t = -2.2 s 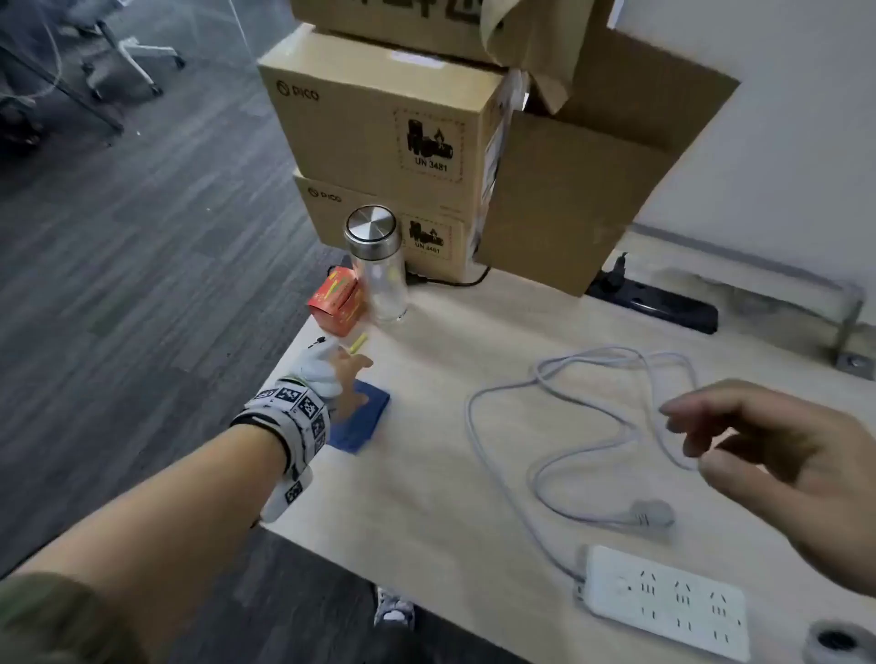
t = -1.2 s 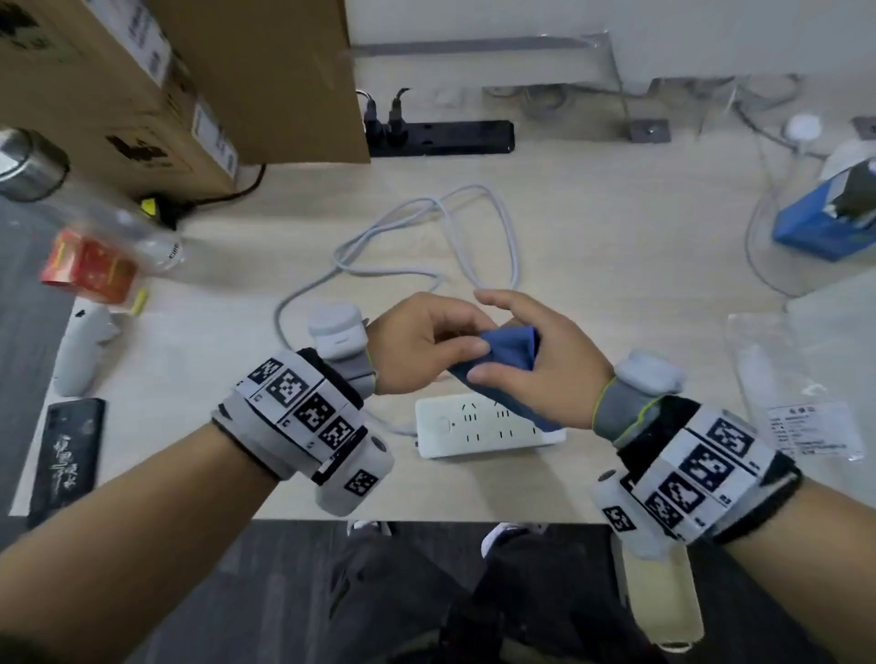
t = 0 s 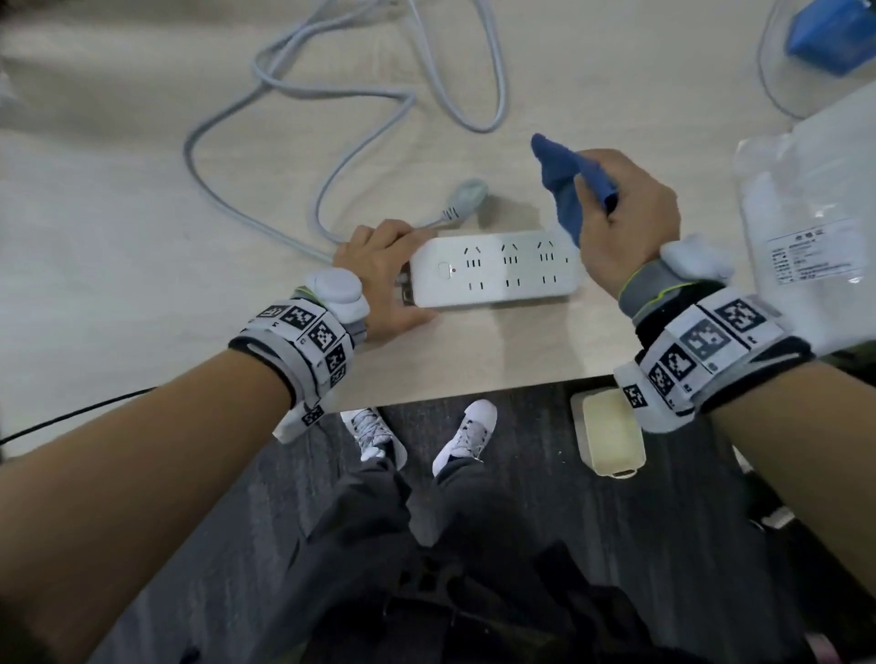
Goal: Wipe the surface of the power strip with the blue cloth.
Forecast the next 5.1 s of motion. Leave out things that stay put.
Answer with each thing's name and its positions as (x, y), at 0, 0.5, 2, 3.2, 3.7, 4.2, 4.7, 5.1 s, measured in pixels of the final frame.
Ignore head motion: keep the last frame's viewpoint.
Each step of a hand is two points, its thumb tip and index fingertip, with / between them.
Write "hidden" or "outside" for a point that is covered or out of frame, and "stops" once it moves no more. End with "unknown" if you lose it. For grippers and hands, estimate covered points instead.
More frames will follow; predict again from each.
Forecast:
blue cloth: (568, 181) (509, 254) (428, 265) (424, 265) (491, 257) (530, 251) (458, 263) (503, 257)
left hand: (439, 315)/(432, 236) (453, 318)/(435, 244) (460, 310)/(437, 244) (450, 302)/(435, 250) (453, 316)/(434, 245) (446, 315)/(432, 240) (453, 313)/(431, 245) (450, 322)/(431, 241)
right hand: (590, 179)/(565, 171) (511, 281)/(504, 264) (440, 274)/(425, 266) (428, 276)/(424, 274) (503, 274)/(493, 252) (545, 258)/(533, 245) (473, 282)/(462, 271) (517, 279)/(510, 259)

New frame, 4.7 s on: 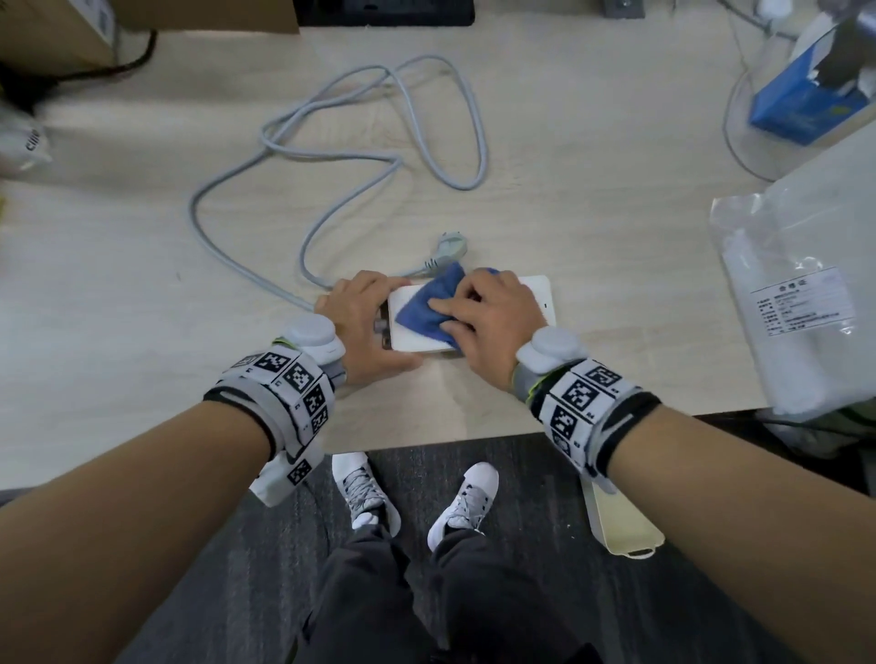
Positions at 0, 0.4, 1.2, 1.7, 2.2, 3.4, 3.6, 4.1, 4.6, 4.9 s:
blue cloth: (431, 304) (479, 300) (409, 292) (504, 291) (509, 291) (532, 289) (449, 298) (508, 286) (403, 302) (493, 296)
white power strip with grey cord: (465, 312) (460, 316) (480, 309) (469, 303) (468, 300) (480, 292) (476, 294) (470, 295) (491, 290) (460, 297)
left hand: (428, 355)/(410, 289) (426, 365)/(410, 285) (429, 361)/(407, 291) (424, 322)/(416, 285) (411, 325)/(415, 294) (413, 320)/(409, 297) (409, 319)/(408, 295) (411, 318)/(408, 294) (400, 314)/(403, 290) (413, 320)/(405, 297)
right hand: (448, 324)/(439, 315) (494, 323)/(488, 304) (417, 315)/(416, 293) (518, 289)/(513, 280) (508, 302)/(500, 283) (549, 276)/(544, 278) (471, 292)/(470, 289) (534, 273)/(522, 270) (427, 338)/(413, 285) (529, 310)/(511, 280)

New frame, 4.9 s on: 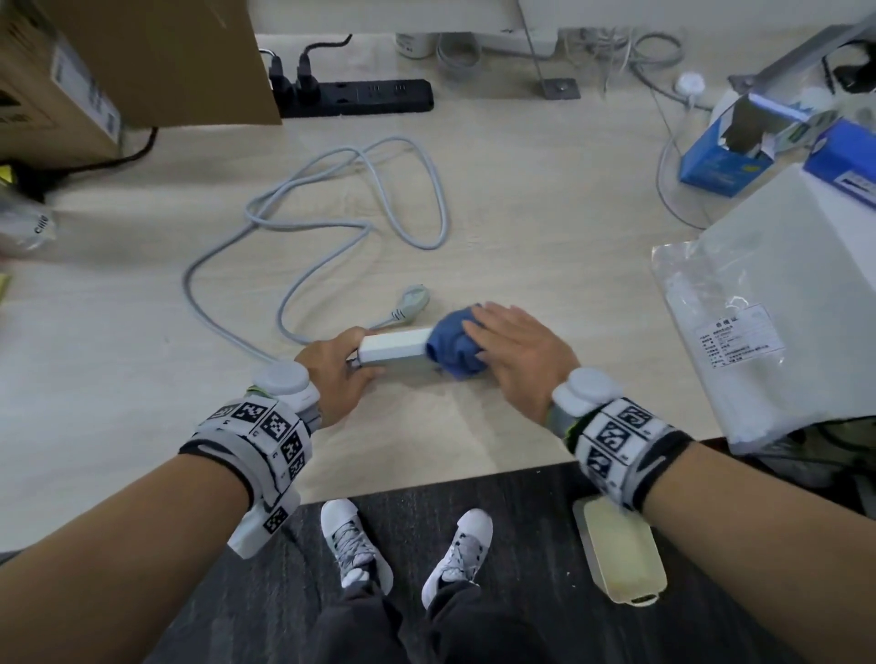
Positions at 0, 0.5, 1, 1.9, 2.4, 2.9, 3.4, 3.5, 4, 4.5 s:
blue cloth: (454, 342) (376, 351) (470, 345) (497, 349) (471, 334) (427, 340) (469, 335) (484, 335) (456, 341) (455, 326)
white power strip with grey cord: (424, 345) (457, 336) (430, 347) (438, 359) (432, 348) (416, 349) (435, 349) (439, 349) (427, 348) (428, 345)
right hand: (486, 353)/(470, 327) (399, 360)/(395, 342) (503, 354)/(488, 326) (522, 348)/(508, 334) (494, 325)/(478, 319) (432, 337)/(442, 341) (478, 335)/(479, 336) (494, 336)/(491, 336) (468, 342)/(469, 340) (471, 330)/(469, 330)

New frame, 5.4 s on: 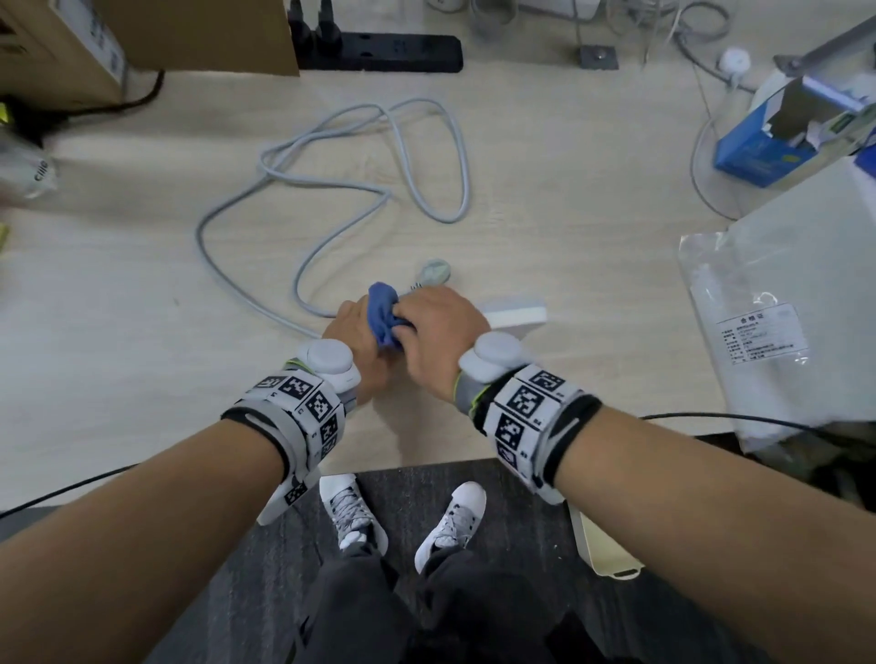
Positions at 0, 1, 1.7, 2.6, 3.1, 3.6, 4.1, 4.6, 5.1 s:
blue cloth: (385, 314) (468, 302) (542, 307) (510, 310) (465, 333) (389, 327) (487, 300) (399, 327) (447, 303)
white power strip with grey cord: (479, 316) (442, 319) (462, 302) (476, 355) (440, 353) (459, 321) (436, 333) (457, 321) (429, 334)
left hand: (388, 340)/(377, 311) (403, 344)/(383, 319) (418, 366)/(407, 277) (427, 333)/(408, 299) (402, 382)/(392, 304) (399, 365)/(383, 326) (405, 380)/(397, 304) (401, 366)/(393, 327) (403, 374)/(399, 311)
right hand: (396, 338)/(405, 338) (491, 307)/(485, 309) (557, 299)/(552, 313) (530, 312)/(528, 323) (483, 351)/(477, 321) (407, 340)/(412, 328) (497, 313)/(505, 302) (414, 352)/(418, 343) (445, 322)/(459, 309)

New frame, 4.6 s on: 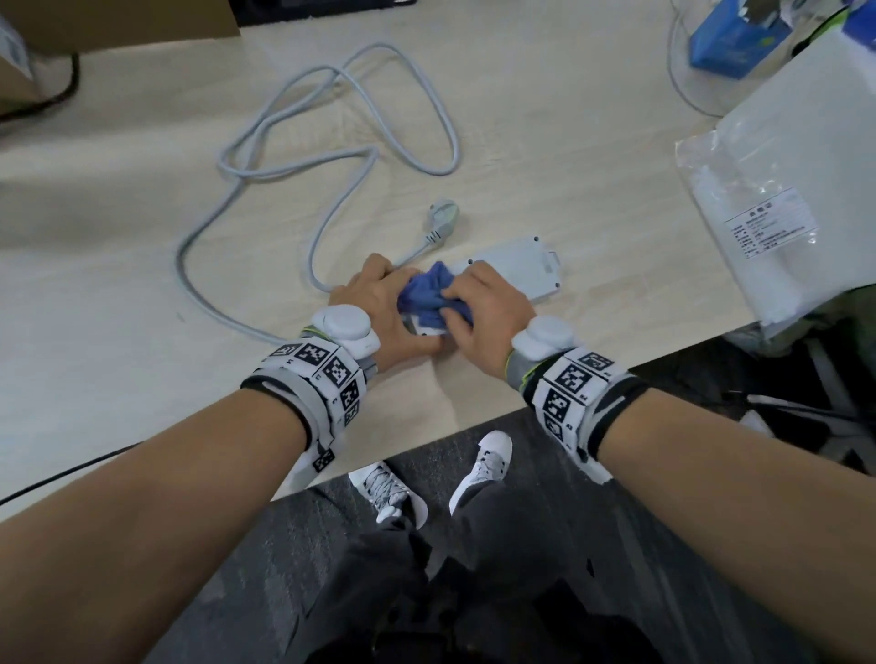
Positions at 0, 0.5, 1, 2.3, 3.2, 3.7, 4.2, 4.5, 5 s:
blue cloth: (430, 294) (473, 259) (515, 238) (527, 241) (561, 239) (548, 243) (443, 268) (579, 256) (553, 264)
white power strip with grey cord: (490, 275) (463, 295) (470, 294) (473, 293) (482, 291) (487, 289) (496, 284) (490, 299) (482, 310)
left hand: (445, 333)/(422, 297) (449, 341)/(423, 279) (445, 344)/(419, 278) (447, 344)/(419, 281) (444, 338)/(410, 280) (430, 316)/(432, 291) (421, 319)/(420, 302) (428, 320)/(430, 300) (449, 366)/(415, 279)
right hand: (452, 317)/(453, 307) (477, 279)/(484, 264) (526, 244)/(533, 229) (539, 258)/(541, 247) (573, 245)/(572, 252) (565, 251)/(563, 252) (461, 288)/(460, 276) (592, 258)/(598, 271) (571, 267)/(572, 274)

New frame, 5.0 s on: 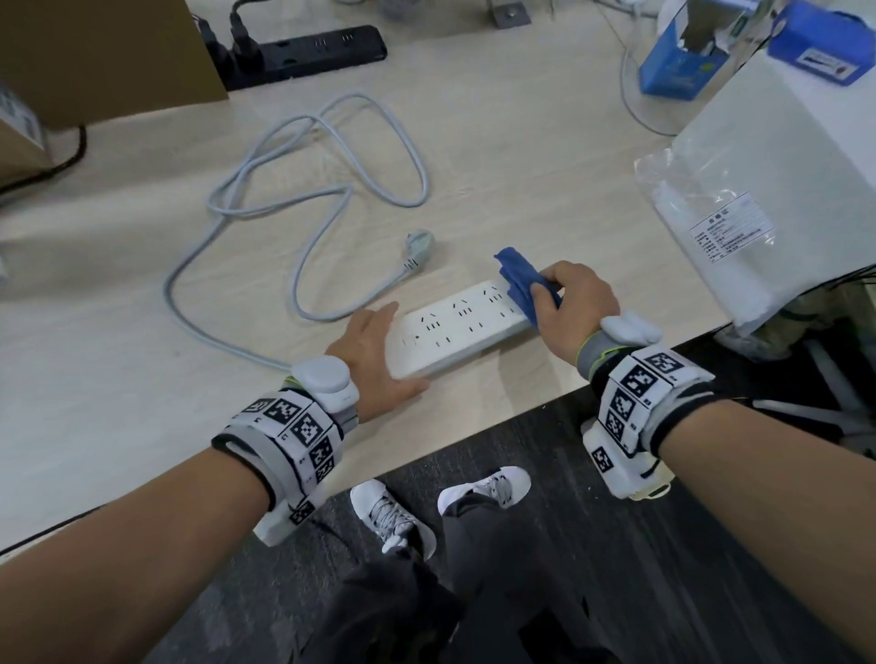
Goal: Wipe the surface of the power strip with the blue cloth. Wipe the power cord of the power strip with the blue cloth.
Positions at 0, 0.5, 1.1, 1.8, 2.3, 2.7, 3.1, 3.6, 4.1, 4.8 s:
blue cloth: (523, 279) (489, 272) (492, 262) (493, 260) (391, 300) (422, 288) (489, 280) (437, 311) (423, 302) (461, 31)
white power strip with grey cord: (458, 327) (442, 320) (441, 320) (447, 313) (462, 293) (460, 302) (461, 339) (441, 351) (412, 330) (431, 85)
left hand: (430, 382)/(394, 302) (421, 381)/(388, 312) (414, 381)/(389, 314) (403, 349)/(396, 319) (397, 336)/(378, 275) (401, 343)/(385, 281) (408, 361)/(400, 288) (374, 336)/(367, 312) (355, 345)/(348, 341) outside
right hand: (539, 281)/(542, 288) (496, 286)/(500, 281) (504, 271)/(508, 269) (505, 257)/(508, 266) (406, 309)/(407, 298) (434, 302)/(439, 305) (509, 277)/(512, 285) (456, 312)/(455, 310) (422, 370)/(408, 292) (445, 21)/outside

